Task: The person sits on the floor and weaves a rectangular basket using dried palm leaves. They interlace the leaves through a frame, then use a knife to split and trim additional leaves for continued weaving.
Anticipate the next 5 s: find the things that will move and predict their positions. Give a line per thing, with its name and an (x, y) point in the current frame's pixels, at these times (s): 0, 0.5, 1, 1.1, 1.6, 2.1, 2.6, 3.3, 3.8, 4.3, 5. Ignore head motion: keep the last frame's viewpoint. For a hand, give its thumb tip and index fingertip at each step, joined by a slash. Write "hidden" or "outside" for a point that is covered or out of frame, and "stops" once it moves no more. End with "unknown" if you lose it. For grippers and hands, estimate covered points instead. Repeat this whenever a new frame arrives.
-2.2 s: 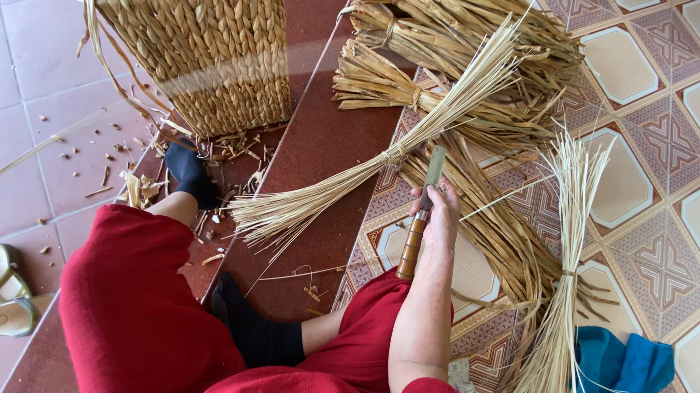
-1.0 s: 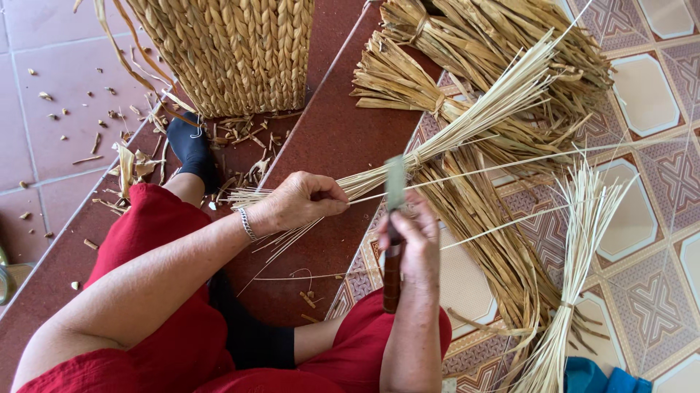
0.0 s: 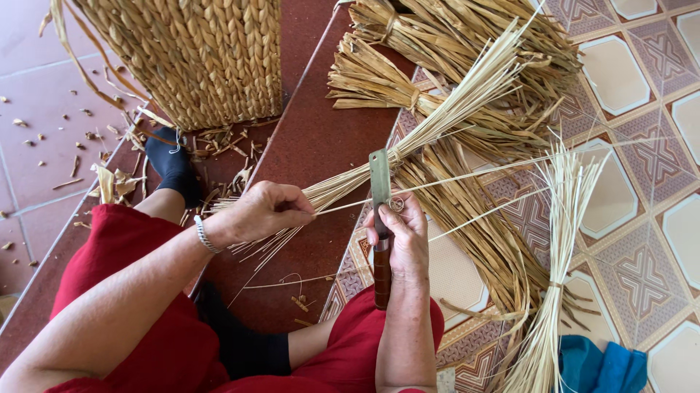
knife with wooden handle: (382, 231) (408, 228) (363, 231) (354, 232) (377, 229) (400, 226) (408, 223) (392, 226) (430, 229) (481, 238) (385, 230)
long thin pale strip: (410, 190) (394, 197) (427, 187) (425, 184) (415, 191) (380, 198) (369, 191) (310, 198) (279, 189) (236, 165) (357, 193)
left hand: (307, 221)/(309, 217) (277, 215)/(281, 212) (322, 204)/(321, 197) (325, 202)/(323, 196) (315, 209)/(311, 206) (286, 204)/(284, 202) (287, 199)/(290, 190) (288, 203)/(285, 202) (252, 192)/(254, 191) (227, 172)/(232, 172) (292, 207)/(295, 200)
right hand: (385, 207)/(388, 198) (413, 204)/(418, 192) (365, 204)/(369, 196) (356, 206)/(360, 197) (381, 204)/(382, 195) (407, 204)/(411, 192) (413, 198)/(419, 190) (404, 201)/(407, 194) (448, 206)/(454, 201) (504, 217)/(503, 217) (389, 205)/(391, 195)

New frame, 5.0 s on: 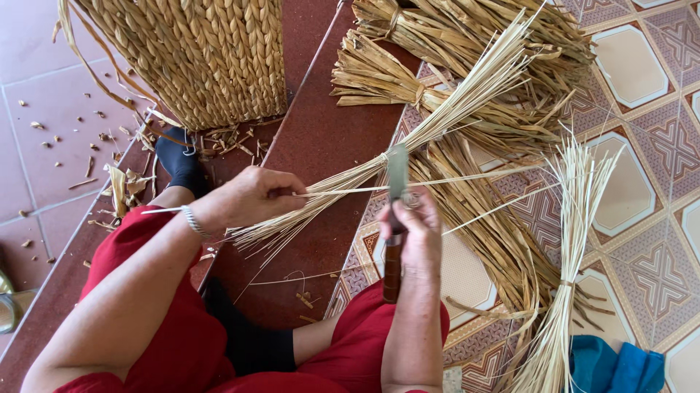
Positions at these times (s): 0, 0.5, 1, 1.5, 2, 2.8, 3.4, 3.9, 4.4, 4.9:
knife with wooden handle: (394, 227) (364, 235) (356, 237) (378, 230) (402, 224) (392, 225) (415, 222) (375, 226) (426, 222) (472, 232)
long thin pale strip: (366, 190) (404, 187) (401, 186) (398, 190) (384, 192) (364, 194) (337, 189) (315, 194) (279, 187) (247, 172)
left hand: (301, 203)/(304, 196) (316, 211)/(317, 204) (327, 215)/(324, 209) (316, 216)/(317, 212) (300, 210)/(301, 206) (305, 204)/(304, 200) (272, 195)/(273, 193) (304, 197)/(304, 193) (272, 188)/(272, 186) (244, 176)/(247, 175)
right hand: (398, 201)/(400, 191) (363, 213)/(362, 202) (352, 213)/(353, 203) (377, 209)/(380, 200) (408, 200)/(415, 186) (397, 201)/(403, 194) (425, 199)/(434, 189) (382, 201)/(384, 193) (437, 200)/(444, 191) (496, 208)/(495, 206)

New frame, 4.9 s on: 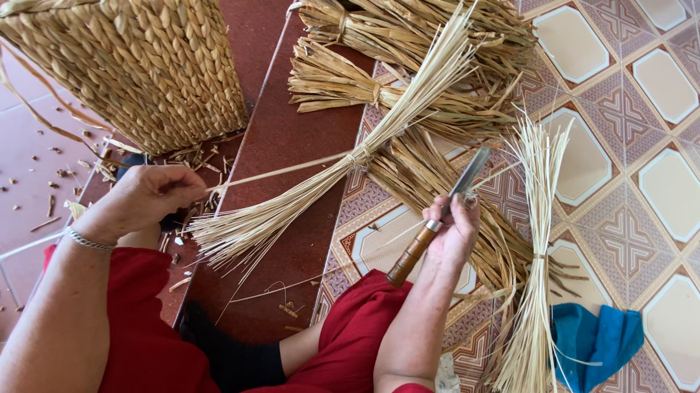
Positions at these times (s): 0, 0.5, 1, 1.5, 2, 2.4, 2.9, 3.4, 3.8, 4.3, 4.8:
knife with wooden handle: (437, 219) (371, 217) (358, 224) (372, 214) (338, 228) (338, 229) (368, 220) (369, 216) (346, 219) (346, 223) (341, 226)
long thin pale strip: (206, 191) (237, 188) (176, 199) (162, 109) (314, 191) (304, 195) (295, 192) (283, 194) (287, 194) (276, 203) (266, 208)
left hand: (202, 196)/(206, 194) (226, 186)/(227, 181) (272, 194)/(274, 169) (207, 161)/(203, 143) (286, 204)/(289, 194) (281, 203)/(281, 199) (258, 201)/(258, 196) (249, 205)/(251, 200) (264, 206)/(268, 195) (270, 209)/(269, 206) (268, 211)/(268, 208)
right hand: (456, 193)/(455, 192) (379, 191)/(375, 175) (367, 193)/(361, 173) (377, 188)/(376, 161) (335, 205)/(335, 186) (336, 204)/(338, 190) (371, 194)/(376, 179) (373, 191)/(379, 174) (347, 194)/(349, 184) (351, 197)/(352, 187) (343, 202)/(343, 191)

